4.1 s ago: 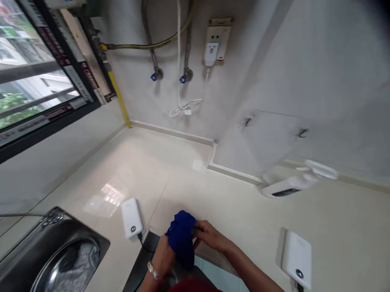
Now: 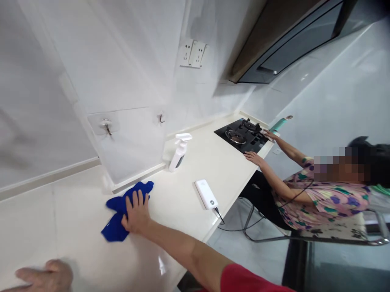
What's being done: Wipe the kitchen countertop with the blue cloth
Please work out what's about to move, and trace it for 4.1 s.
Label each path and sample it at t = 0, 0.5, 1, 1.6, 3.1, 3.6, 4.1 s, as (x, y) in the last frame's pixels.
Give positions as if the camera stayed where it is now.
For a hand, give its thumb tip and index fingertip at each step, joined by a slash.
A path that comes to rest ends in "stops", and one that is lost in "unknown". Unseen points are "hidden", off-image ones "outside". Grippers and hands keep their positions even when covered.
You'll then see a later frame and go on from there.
blue cloth: (125, 211) (176, 244) (184, 220) (144, 204) (93, 181) (92, 180) (105, 207)
right hand: (122, 217)/(128, 197) (182, 255)/(174, 232) (189, 229)/(181, 211) (152, 202)/(147, 195) (197, 233)/(186, 221) (196, 230)/(185, 219) (196, 233)/(186, 219)

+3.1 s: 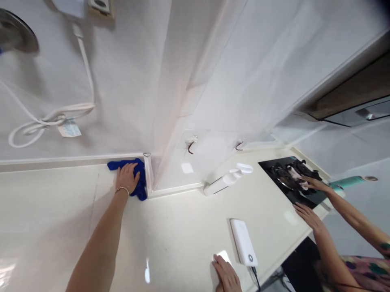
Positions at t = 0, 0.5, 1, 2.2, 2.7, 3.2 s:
blue cloth: (132, 174) (131, 172) (137, 208) (131, 195) (131, 171) (133, 203)
left hand: (137, 172)/(135, 164) (137, 172)/(136, 167) (144, 209)/(143, 200) (136, 193)/(133, 184) (138, 167)/(138, 161) (137, 202)/(140, 191)

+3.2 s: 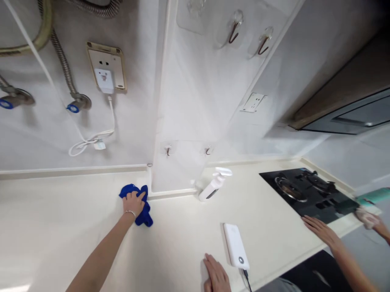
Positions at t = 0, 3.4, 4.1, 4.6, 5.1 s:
blue cloth: (138, 202) (29, 191) (124, 192) (159, 248) (162, 243)
left hand: (141, 201)/(144, 193) (48, 184)/(31, 182) (129, 192)/(132, 182) (162, 254)/(169, 233) (165, 247)/(173, 232)

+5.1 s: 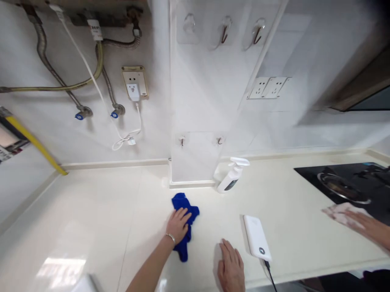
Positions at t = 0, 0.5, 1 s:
blue cloth: (183, 221) (134, 206) (187, 237)
left hand: (185, 225)/(192, 214) (140, 203)/(139, 195) (193, 245)/(194, 227)

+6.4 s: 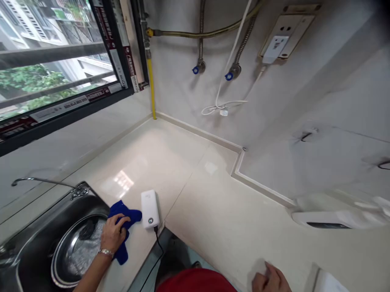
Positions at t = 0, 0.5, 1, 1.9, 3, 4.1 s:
blue cloth: (122, 225) (123, 167) (164, 154) (212, 222) (237, 200) (268, 220)
left hand: (121, 227)/(129, 220) (130, 169)/(129, 164) (171, 159)/(172, 153) (215, 241)/(227, 229) (238, 213)/(243, 204) (251, 201)/(242, 189)
right hand: (261, 275)/(271, 260) (263, 271)/(267, 261) (267, 271)/(269, 260) (275, 278)/(275, 261) (266, 256)/(268, 240) (338, 258)/(321, 244)

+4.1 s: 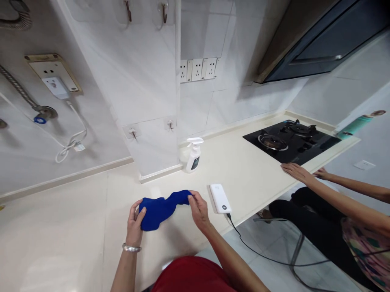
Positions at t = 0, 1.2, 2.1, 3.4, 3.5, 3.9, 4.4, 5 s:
blue cloth: (161, 209) (163, 230) (167, 211) (165, 210) (165, 210) (164, 213) (165, 201) (162, 202)
left hand: (145, 209)/(141, 202) (167, 211)/(166, 206) (151, 196)/(142, 203) (147, 239)/(150, 226) (145, 240)/(150, 227) (144, 235)/(149, 232) (161, 211)/(160, 201) (133, 207)/(126, 203)
right hand: (191, 194)/(187, 192) (192, 209)/(187, 204) (196, 207)/(193, 207) (186, 223)/(184, 215) (187, 226)/(184, 216) (191, 226)/(185, 224) (164, 207)/(163, 195) (174, 206)/(173, 195)

